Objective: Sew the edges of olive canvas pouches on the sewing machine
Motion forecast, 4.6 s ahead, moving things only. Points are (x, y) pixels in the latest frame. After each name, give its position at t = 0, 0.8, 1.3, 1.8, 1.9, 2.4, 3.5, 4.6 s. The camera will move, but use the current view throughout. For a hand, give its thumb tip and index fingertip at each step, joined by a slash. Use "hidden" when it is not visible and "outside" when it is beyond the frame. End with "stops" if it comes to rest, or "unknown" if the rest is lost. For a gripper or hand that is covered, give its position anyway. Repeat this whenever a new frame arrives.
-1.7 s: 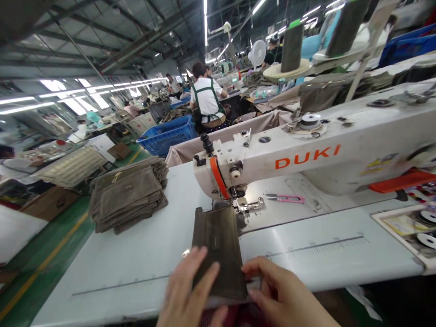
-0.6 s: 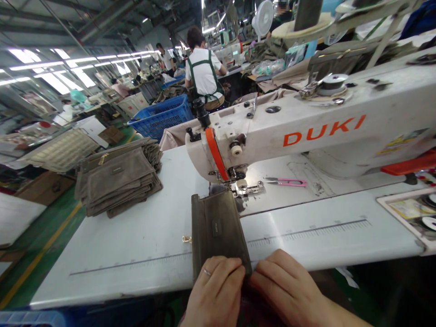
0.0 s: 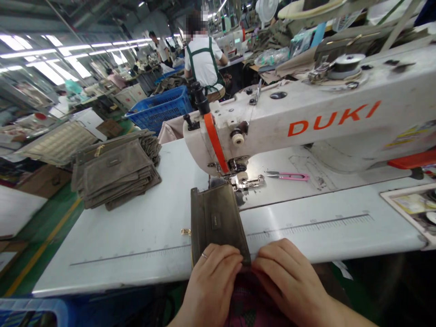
olive canvas zipper pouch: (218, 229) (217, 229) (214, 214) (212, 202) (211, 199) (206, 183) (194, 178) (199, 200)

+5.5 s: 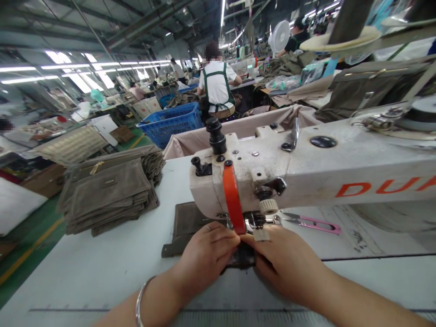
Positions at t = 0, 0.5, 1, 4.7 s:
olive canvas zipper pouch: (199, 229) (204, 210) (199, 223) (91, 190)
left hand: (238, 246)/(246, 242) (225, 233)/(232, 231) (238, 239)/(244, 240) (182, 309)/(183, 295)
right hand: (258, 254)/(248, 251) (262, 232)/(259, 234) (253, 242)/(241, 241) (230, 272)/(232, 279)

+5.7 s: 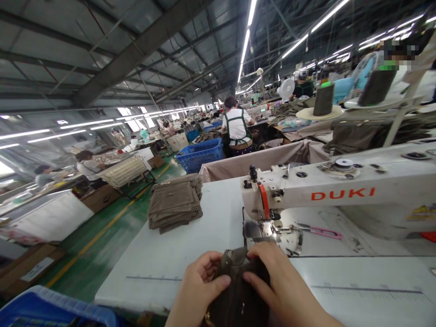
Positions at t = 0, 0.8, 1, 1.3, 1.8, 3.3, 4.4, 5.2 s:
olive canvas zipper pouch: (235, 291) (244, 303) (243, 305) (224, 303) (236, 242) (236, 242) (238, 240) (238, 229)
left hand: (230, 278)/(231, 263) (231, 277)/(229, 269) (231, 276)/(232, 272) (238, 266)/(238, 268) (254, 219)/(256, 218) (256, 240)/(265, 233) (265, 254)/(274, 251) (263, 252)/(270, 249)
right hand: (251, 277)/(249, 266) (263, 288)/(267, 299) (266, 292)/(267, 296) (263, 316)/(243, 310) (272, 249)/(268, 253) (272, 258)/(271, 262) (282, 272)/(271, 269) (286, 256)/(274, 256)

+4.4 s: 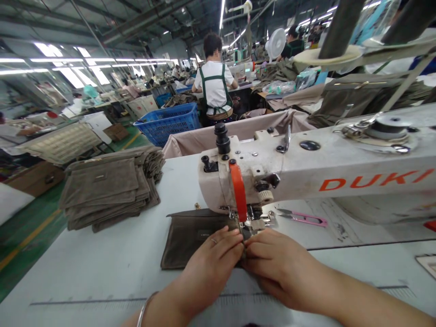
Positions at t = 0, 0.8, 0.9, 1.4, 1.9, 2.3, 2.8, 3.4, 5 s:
olive canvas zipper pouch: (202, 239) (202, 222) (202, 223) (202, 219) (198, 204) (198, 203) (188, 241) (219, 275) (225, 276)
left hand: (236, 256)/(247, 249) (233, 250)/(242, 246) (234, 249)/(242, 245) (233, 244)/(241, 243) (232, 221)/(236, 222) (230, 218)/(234, 219) (234, 232)/(239, 229) (219, 247)/(220, 228) outside
right hand: (255, 276)/(242, 273) (262, 256)/(246, 256) (261, 257)/(248, 257) (258, 257)/(238, 248) (252, 246)/(239, 233) (253, 246)/(239, 233) (256, 248)/(239, 235) (257, 250)/(242, 243) outside

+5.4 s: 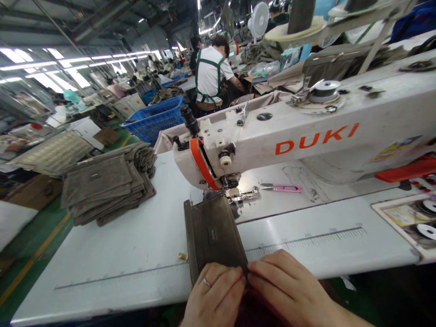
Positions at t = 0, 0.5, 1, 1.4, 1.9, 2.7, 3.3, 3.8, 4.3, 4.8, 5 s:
olive canvas zipper pouch: (215, 240) (210, 227) (207, 217) (206, 212) (207, 212) (199, 193) (195, 184) (194, 187) (194, 229) (198, 236) (197, 233)

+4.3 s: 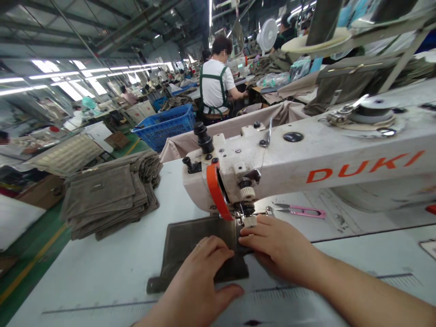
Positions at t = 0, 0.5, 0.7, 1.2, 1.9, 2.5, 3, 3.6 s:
olive canvas zipper pouch: (199, 254) (203, 264) (202, 260) (197, 237) (197, 210) (195, 222) (194, 217) (195, 214)
left hand: (239, 294)/(239, 261) (242, 286)/(245, 258) (241, 284)/(248, 262) (234, 255)/(241, 238) (222, 230)/(229, 223) (232, 233)/(238, 233) (232, 225)/(238, 227) (230, 220)/(235, 222)
right hand: (254, 246)/(239, 244) (255, 253)/(246, 254) (257, 255)/(239, 251) (256, 242)/(239, 238) (256, 223)/(253, 224) (247, 233)/(243, 238) (247, 227)/(239, 228) (248, 223)/(240, 223)

